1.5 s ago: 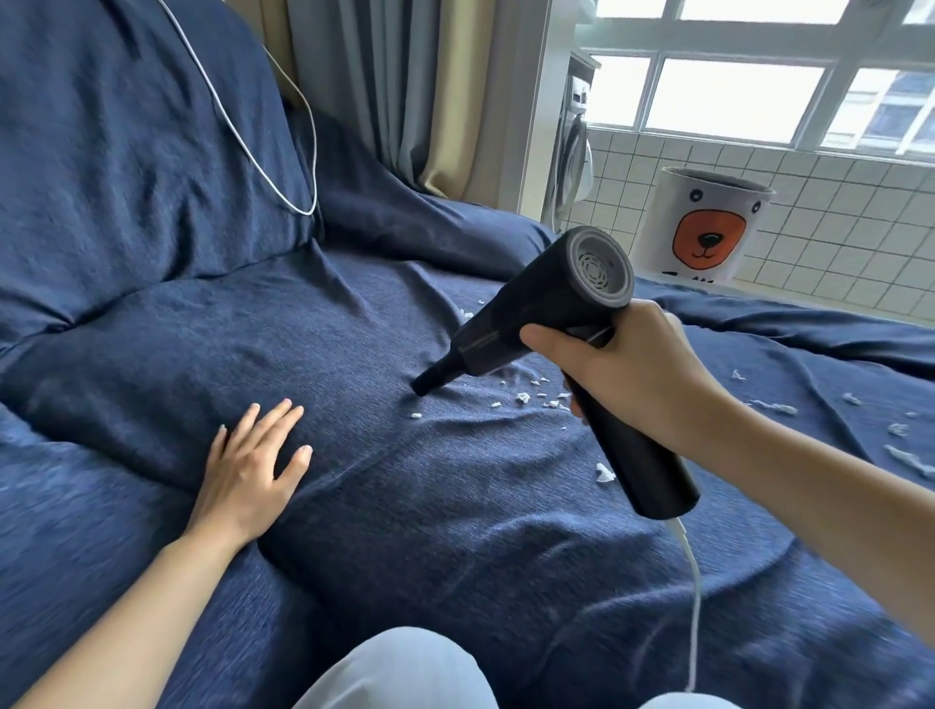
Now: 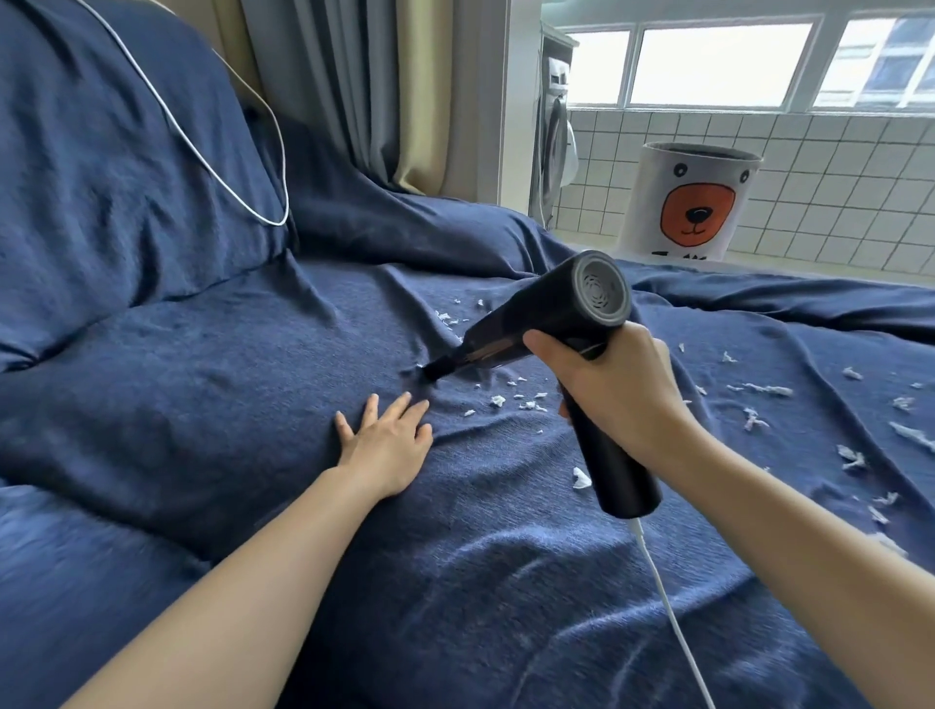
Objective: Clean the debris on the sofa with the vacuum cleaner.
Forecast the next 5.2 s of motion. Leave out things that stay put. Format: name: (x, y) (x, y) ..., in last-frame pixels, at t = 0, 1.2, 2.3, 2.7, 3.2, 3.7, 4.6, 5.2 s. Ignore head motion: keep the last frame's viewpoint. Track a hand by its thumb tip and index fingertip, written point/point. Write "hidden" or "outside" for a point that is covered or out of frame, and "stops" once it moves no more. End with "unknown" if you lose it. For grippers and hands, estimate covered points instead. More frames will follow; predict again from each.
black handheld vacuum cleaner: (562, 319) (631, 344) (726, 358) (666, 341) (594, 290) (558, 269) (577, 249) (599, 256)
left hand: (425, 421)/(424, 396) (431, 416)/(429, 394) (451, 406)/(445, 387) (474, 401)/(462, 380) (477, 397)/(464, 371) stops
right hand: (529, 329)/(560, 367) (591, 358)/(618, 402) (686, 372)/(713, 415) (634, 355)/(660, 397) (570, 303)/(590, 341) (536, 280)/(554, 316) (553, 259)/(572, 291) (578, 266)/(594, 297)

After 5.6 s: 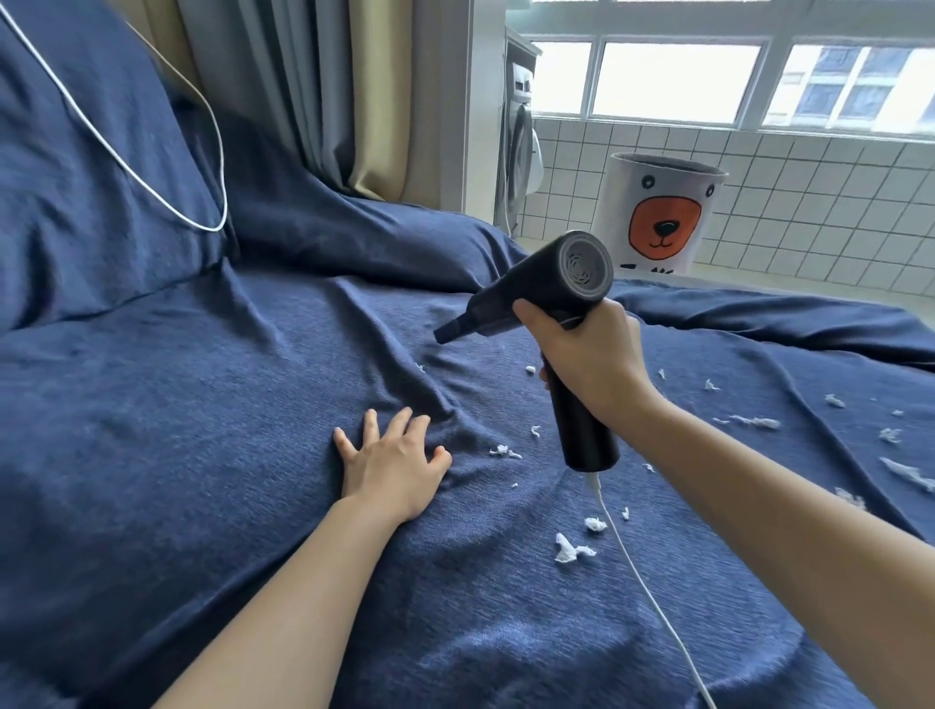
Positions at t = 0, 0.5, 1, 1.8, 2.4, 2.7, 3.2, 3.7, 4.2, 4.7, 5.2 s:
black handheld vacuum cleaner: (546, 289) (560, 309) (679, 324) (743, 338) (849, 379) (831, 431) (845, 473) outside outside outside outside
left hand: (442, 441)/(425, 407) (438, 442)/(424, 409) (438, 441)/(424, 410) (442, 451)/(425, 422) (484, 498)/(463, 458) (484, 501)/(463, 460) (479, 517)/(463, 474) (480, 510)/(462, 472) (501, 494)/(468, 473) (583, 493)/(548, 475) (580, 494)/(547, 457)
right hand: (520, 300)/(543, 340) (532, 321)/(562, 365) (655, 334)/(674, 381) (715, 348)/(740, 390) (812, 387)/(829, 437) (795, 442)/(818, 503) (792, 498)/(851, 568) (927, 535)/outside outside outside outside

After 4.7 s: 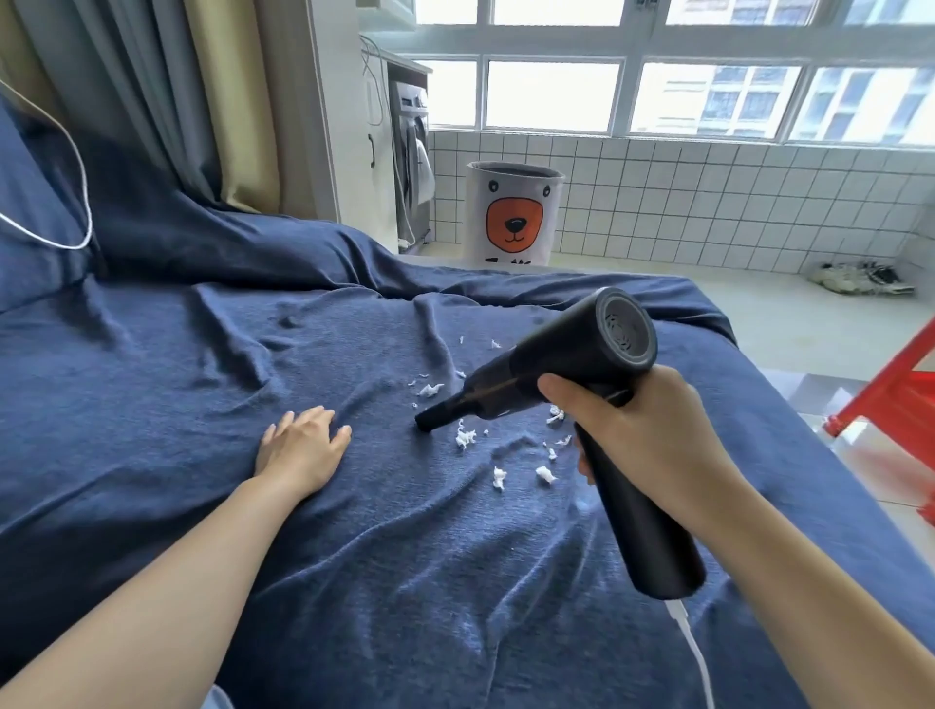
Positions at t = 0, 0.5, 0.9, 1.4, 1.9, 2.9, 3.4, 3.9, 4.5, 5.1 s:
black handheld vacuum cleaner: (573, 358) (509, 355) (562, 331) (531, 333) (557, 313) (605, 319) (615, 332) (685, 337) (705, 354) (733, 370)
left hand: (346, 424)/(332, 417) (348, 426)/(334, 405) (350, 426)/(337, 407) (349, 426)/(338, 405) (376, 420)/(368, 395) (379, 419)/(370, 397) (376, 417)/(370, 398) (391, 427)/(377, 405) (426, 426)/(413, 402) (428, 426)/(414, 403)
right hand: (541, 380)/(577, 421) (479, 372)/(507, 408) (532, 340)/(564, 376) (505, 345)/(527, 379) (530, 317)/(545, 347) (580, 316)/(590, 352) (585, 338)/(599, 375) (657, 339)/(666, 377) (666, 364)/(686, 407) (696, 384)/(716, 422)

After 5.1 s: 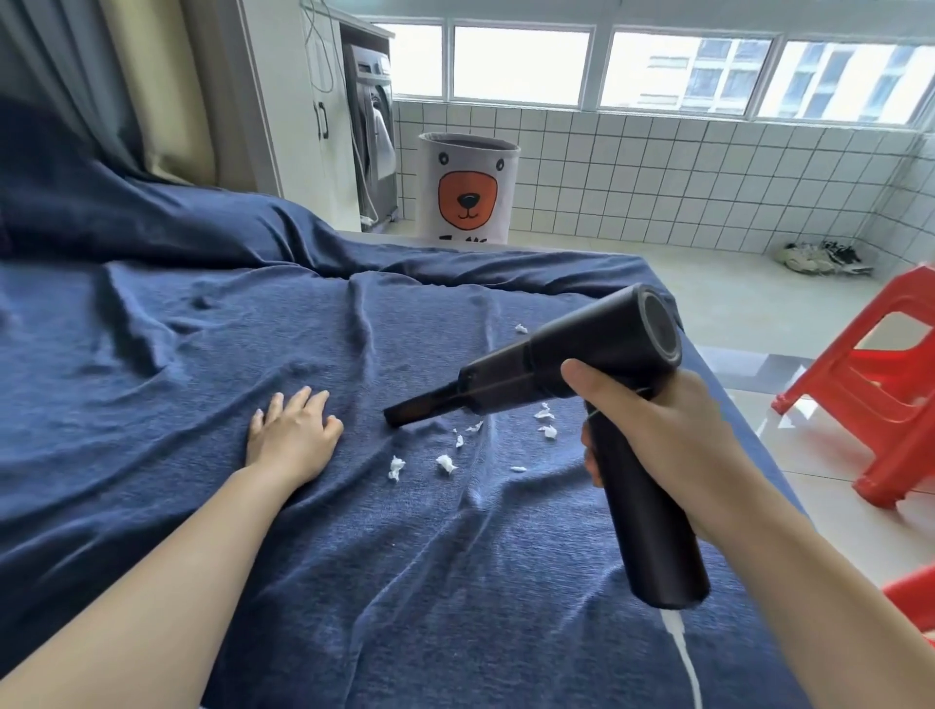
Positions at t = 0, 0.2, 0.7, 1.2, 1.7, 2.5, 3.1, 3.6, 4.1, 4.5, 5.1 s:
black handheld vacuum cleaner: (600, 352) (627, 355) (677, 356) (740, 380) (768, 405) outside (910, 416) (822, 378) (690, 329) (679, 313) (668, 305)
left hand: (332, 413)/(322, 388) (333, 418)/(323, 392) (348, 429)/(332, 405) (365, 433)/(342, 412) (366, 432)/(343, 416) (453, 426)/(439, 425) (479, 426)/(473, 417) (478, 426)/(471, 404) (480, 426)/(473, 403) (479, 425)/(474, 399) (479, 419)/(476, 391)
right hand: (560, 368)/(585, 409) (588, 372)/(614, 423) (633, 369)/(658, 415) (699, 396)/(722, 446) (717, 423)/(743, 475) (921, 442)/outside (855, 426)/(867, 478) (777, 384)/(787, 438) (655, 332)/(678, 381) (655, 312)/(664, 346) (646, 302)/(655, 337)

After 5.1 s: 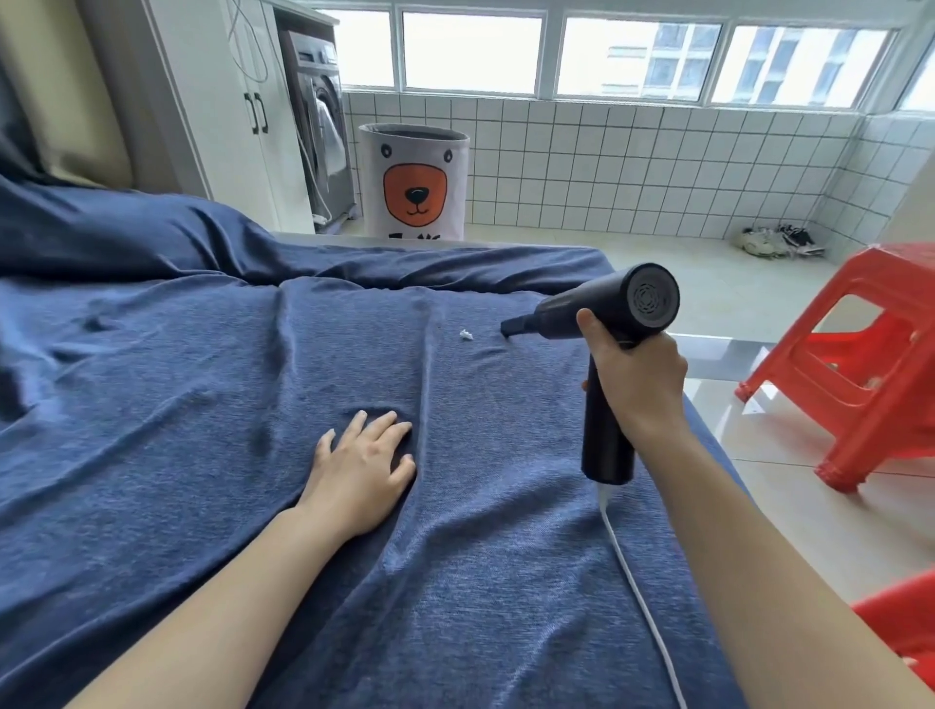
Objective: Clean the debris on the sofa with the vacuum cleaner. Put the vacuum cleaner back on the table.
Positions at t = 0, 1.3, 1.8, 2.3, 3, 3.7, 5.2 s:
black handheld vacuum cleaner: (609, 310) (603, 325) (628, 339) (632, 337) outside hidden hidden
left hand: (410, 447)/(409, 413) (410, 447)/(407, 414) (420, 408)/(411, 356) (504, 376)/(499, 327) outside unknown
right hand: (585, 307)/(597, 346) (570, 329)/(591, 372) (620, 326)/(622, 363) (640, 322)/(626, 372) outside unknown

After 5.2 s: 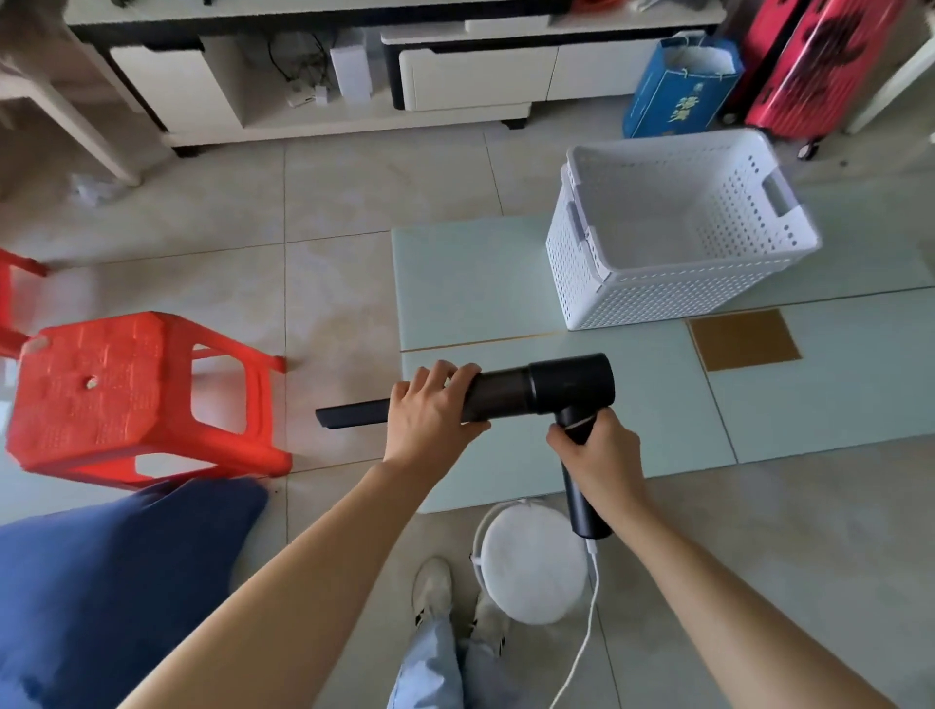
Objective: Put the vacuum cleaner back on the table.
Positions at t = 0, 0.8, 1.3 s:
left hand: (483, 424)/(472, 373) (508, 400)/(505, 367) (494, 399)/(494, 366)

